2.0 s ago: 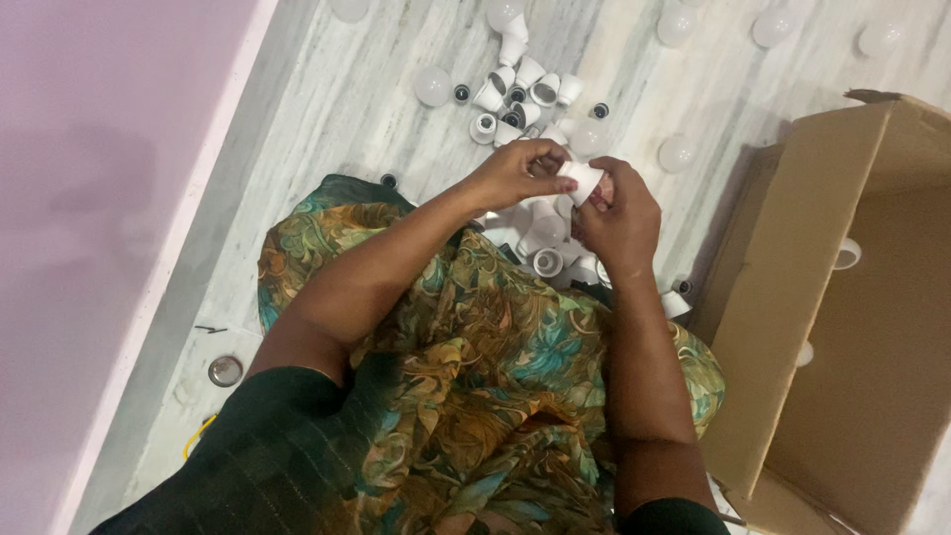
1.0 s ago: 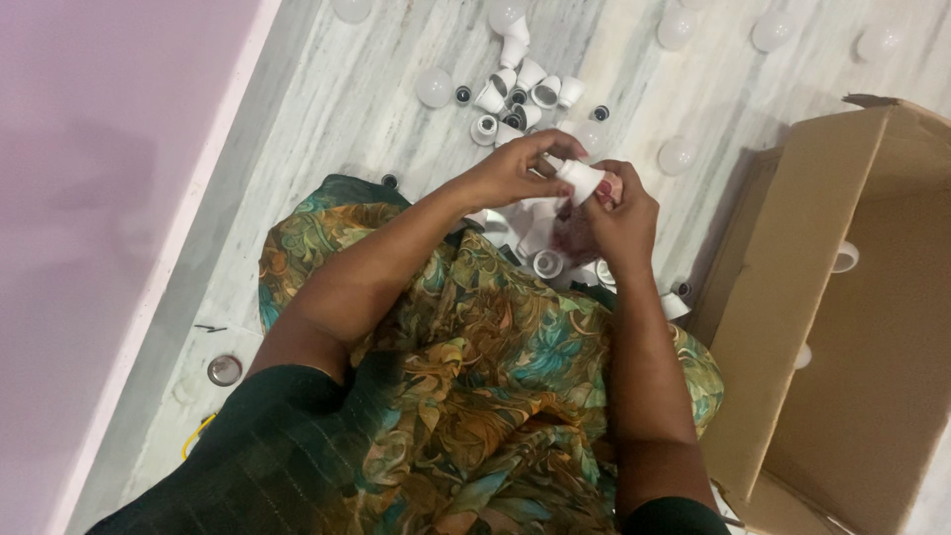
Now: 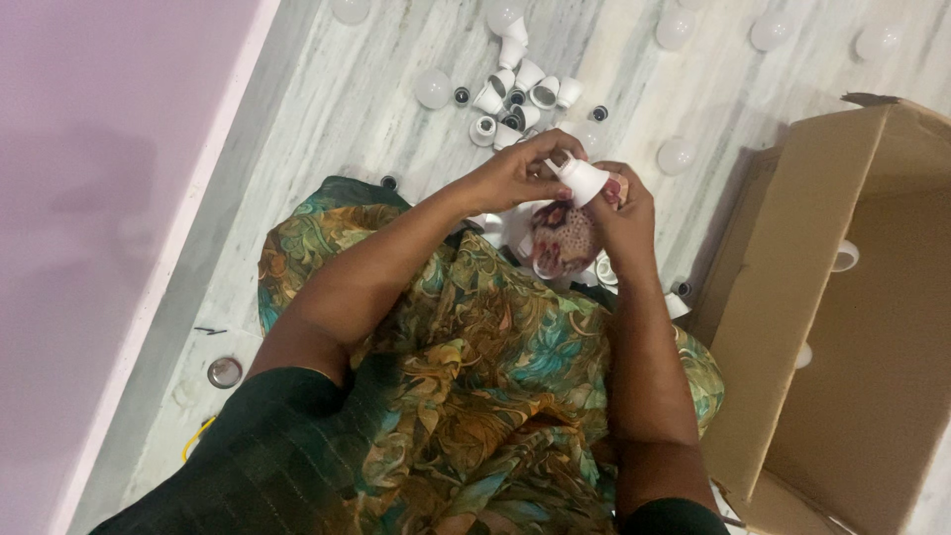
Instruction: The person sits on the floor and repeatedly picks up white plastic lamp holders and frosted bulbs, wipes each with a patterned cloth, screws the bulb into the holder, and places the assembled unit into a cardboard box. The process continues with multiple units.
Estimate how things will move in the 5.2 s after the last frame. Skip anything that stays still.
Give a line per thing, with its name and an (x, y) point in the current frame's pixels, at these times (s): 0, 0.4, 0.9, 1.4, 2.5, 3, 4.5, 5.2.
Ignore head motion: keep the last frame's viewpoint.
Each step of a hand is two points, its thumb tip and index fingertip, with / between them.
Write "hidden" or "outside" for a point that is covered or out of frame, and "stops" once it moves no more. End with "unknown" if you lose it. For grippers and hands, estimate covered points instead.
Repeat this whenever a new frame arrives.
red patterned cloth: (566, 238) (585, 216) (597, 217) (686, 213) (670, 210) (638, 194) (578, 210) (583, 194)
white plastic lamp holder: (582, 181) (571, 179) (563, 152) (689, 159) hidden hidden hidden hidden
white plastic lamp holder: hidden hidden hidden hidden (508, 182) (533, 170) (582, 178) (577, 178)
left hand: (569, 197)/(582, 159) (571, 185)/(576, 149) (564, 171)/(563, 138) (556, 192)/(555, 165) (499, 194)/(505, 180) (534, 173)/(529, 168) (564, 187)/(582, 173) (566, 187)/(576, 173)
right hand: (583, 185)/(590, 172) (575, 194)/(589, 173) (606, 172)/(617, 160) (710, 187)/(726, 179) (708, 184)/(741, 170) (645, 173)/(663, 150) (569, 205)/(572, 176) (566, 200)/(574, 174)

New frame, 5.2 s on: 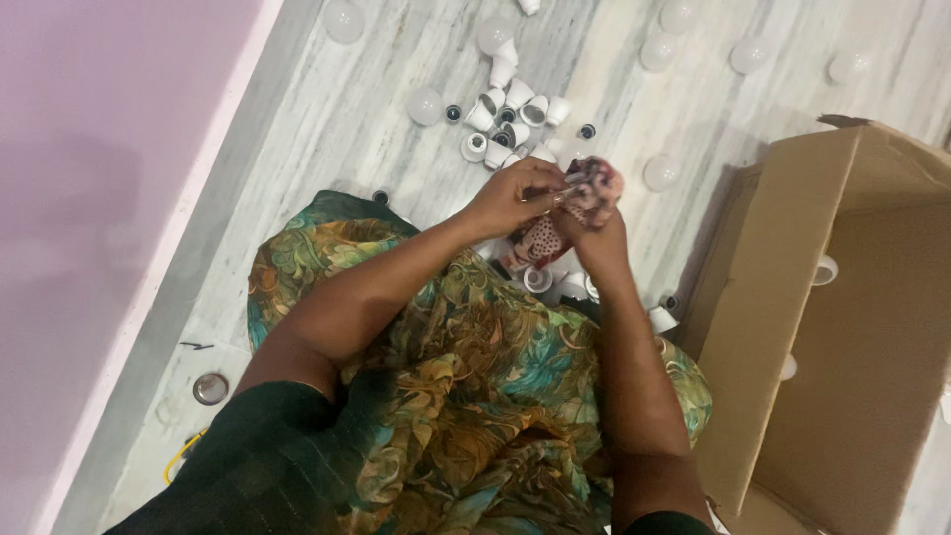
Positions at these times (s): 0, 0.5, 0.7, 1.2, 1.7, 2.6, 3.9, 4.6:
red patterned cloth: (572, 208) (585, 226) (593, 227) (591, 232) (602, 210) (573, 211) (577, 220) (578, 211)
white plastic lamp holder: (566, 193) (582, 186) (581, 189) (581, 193) (567, 166) (543, 188) (561, 200) (546, 179)
left hand: (555, 202)/(565, 188) (561, 195)/(571, 186) (565, 200)/(569, 201) (563, 209)/(568, 196) (555, 163)/(569, 157) (551, 175)/(545, 187) (548, 213)/(562, 179) (541, 198)/(552, 165)
right hand: (556, 214)/(563, 189) (593, 190)/(572, 189) (611, 185)/(575, 192) (608, 188)/(578, 182) (602, 217)/(594, 186) (553, 210)/(570, 192) (556, 210)/(567, 188) (576, 229)/(574, 209)

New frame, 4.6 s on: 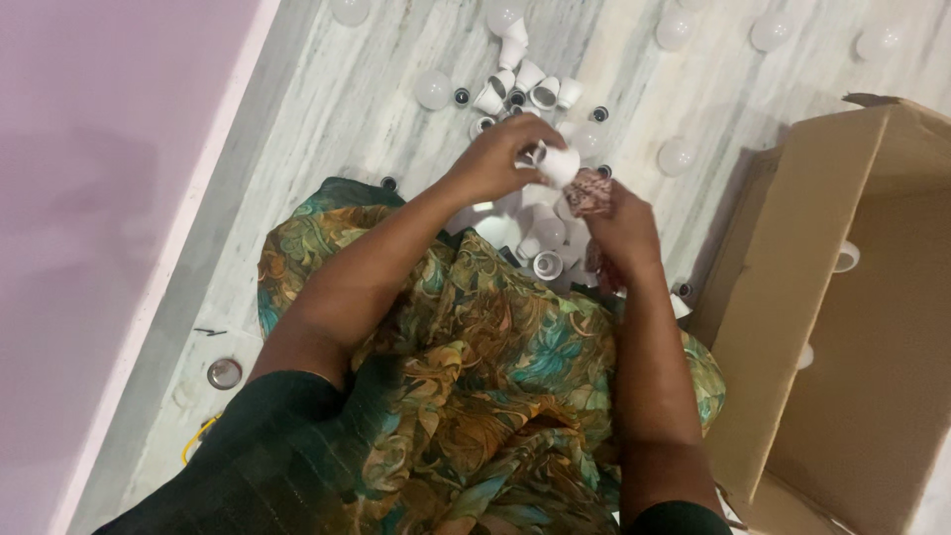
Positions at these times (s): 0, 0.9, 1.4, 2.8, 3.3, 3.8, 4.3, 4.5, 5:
red patterned cloth: (590, 198) (672, 207) (586, 241) (584, 214) (564, 179) (609, 214) (577, 240) (577, 220) (585, 195)
frosted white bulb: hidden (589, 240) (585, 232) (578, 190) (571, 176) (603, 193) (589, 168) (555, 123) (556, 148)
left hand: (551, 184)/(563, 149) (557, 198)/(562, 176) (555, 212)/(562, 190) (575, 210)/(591, 170) (573, 214)/(584, 135) (582, 229)/(596, 133) (588, 207)/(600, 166) (560, 157)/(540, 92) (569, 159)/(557, 121)
right hand: (587, 216)/(586, 195) (665, 210)/(665, 200) (584, 254)/(586, 215) (607, 178)/(618, 156) (566, 195)/(571, 166) (655, 173)/(628, 151) (613, 185)/(585, 176) (601, 173)/(581, 156) (571, 184)/(582, 171)

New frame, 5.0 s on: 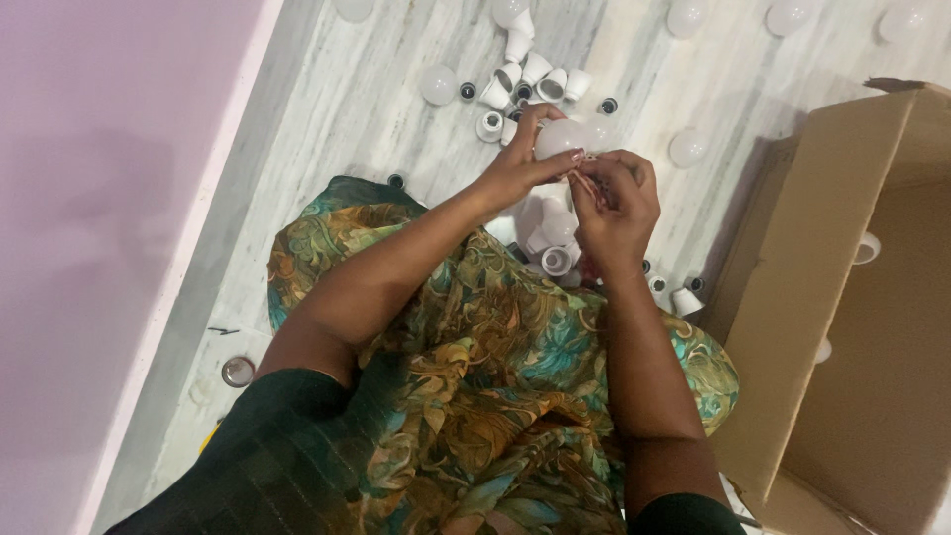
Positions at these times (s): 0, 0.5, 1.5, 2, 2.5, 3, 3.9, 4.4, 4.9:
red patterned cloth: (591, 190) (589, 151) (601, 180) (555, 233) (560, 235) (612, 200) (877, 226) (622, 217) (588, 200)
frosted white bulb: (560, 144) (560, 146) (574, 170) (582, 178) (585, 184) (585, 185) (929, 238) hidden hidden
left hand: (575, 154)/(563, 115) (562, 138)/(559, 127) (584, 178)/(569, 126) (570, 214)/(597, 151) (570, 218)/(598, 154) (565, 220)/(593, 155) (570, 179)/(580, 134) (570, 183)/(578, 152) (567, 200)/(574, 176)
right hand: (578, 179)/(589, 166) (571, 182)/(572, 162) (579, 174)/(594, 155) (575, 182)/(580, 179) (578, 185)/(583, 190) (578, 195)/(604, 177) (877, 237)/(879, 237) (614, 178)/(620, 180) (562, 201)/(607, 169)

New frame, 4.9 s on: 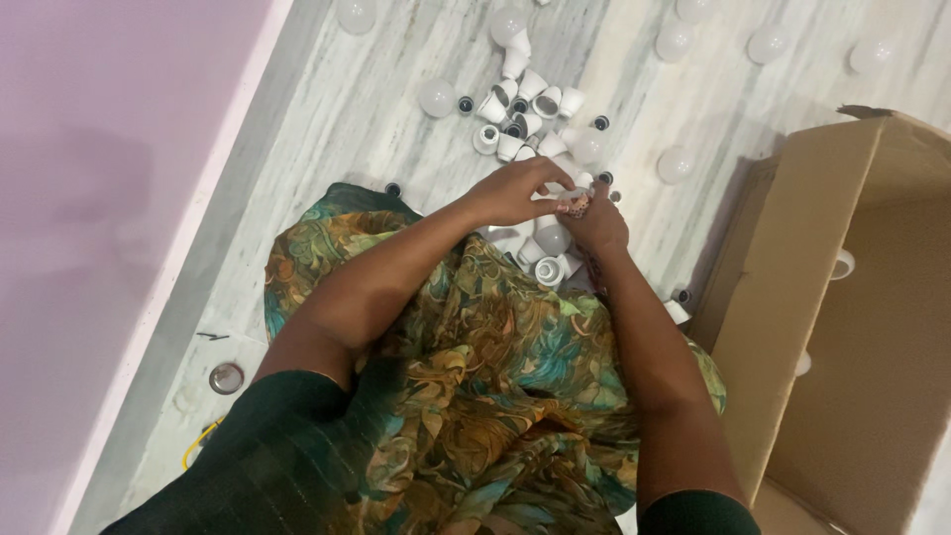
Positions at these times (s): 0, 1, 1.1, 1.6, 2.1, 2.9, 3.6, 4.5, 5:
red patterned cloth: (580, 211) (584, 243) (578, 257) (640, 218) (596, 238) (582, 263) (568, 273) (575, 267) (557, 265)
frosted white bulb: (572, 198) (572, 198) (572, 198) (572, 198) (572, 198) (572, 198) (572, 198) (582, 229) (554, 204)
left hand: (562, 210)/(568, 187) (534, 197)/(547, 177) (539, 210)/(542, 193) (542, 284)/(515, 258) (523, 267)/(501, 250) (499, 291)/(486, 284) (486, 281)/(480, 276) (490, 295)/(485, 279) (524, 213)/(519, 184)
right hand: (555, 212)/(598, 182) (612, 178)/(592, 177) (583, 192)/(570, 197) (662, 183)/(691, 152) (602, 183)/(604, 173) (566, 216)/(602, 221) (552, 229)/(597, 226) (555, 222)/(591, 216) (553, 213)/(551, 225)

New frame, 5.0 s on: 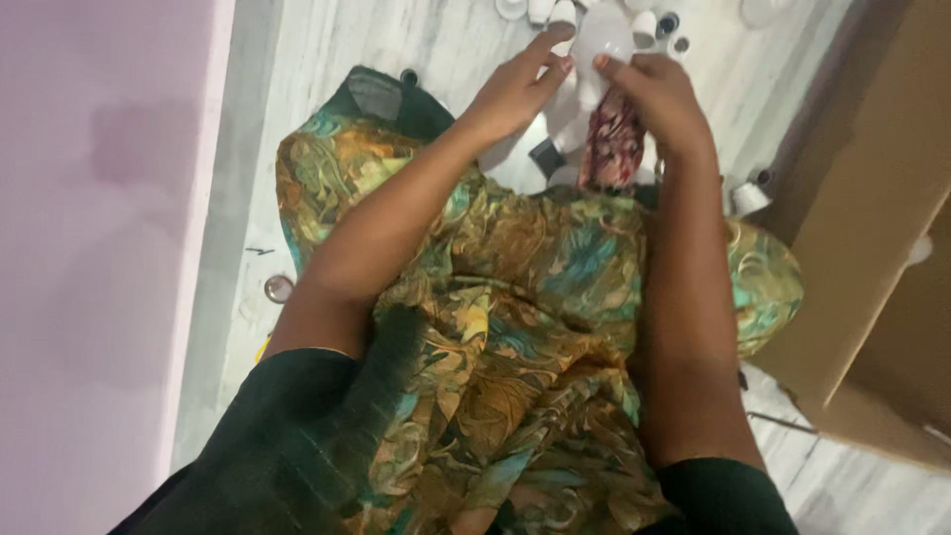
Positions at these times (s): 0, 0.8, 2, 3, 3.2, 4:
red patterned cloth: (614, 141) (645, 79) (602, 92) (624, 95) (632, 104) (638, 89)
frosted white bulb: (602, 42) outside outside outside outside (573, 7)
left hand: (569, 73)/(564, 32) (595, 50)/(578, 45) (601, 78)/(603, 46) (609, 107)/(612, 42) (604, 86)/(611, 41) (606, 78)/(601, 38)
right hand: (607, 67)/(607, 87) (691, 8)/outside (628, 37)/(614, 17) (689, 23)/outside (708, 23)/(664, 15) (703, 6)/outside

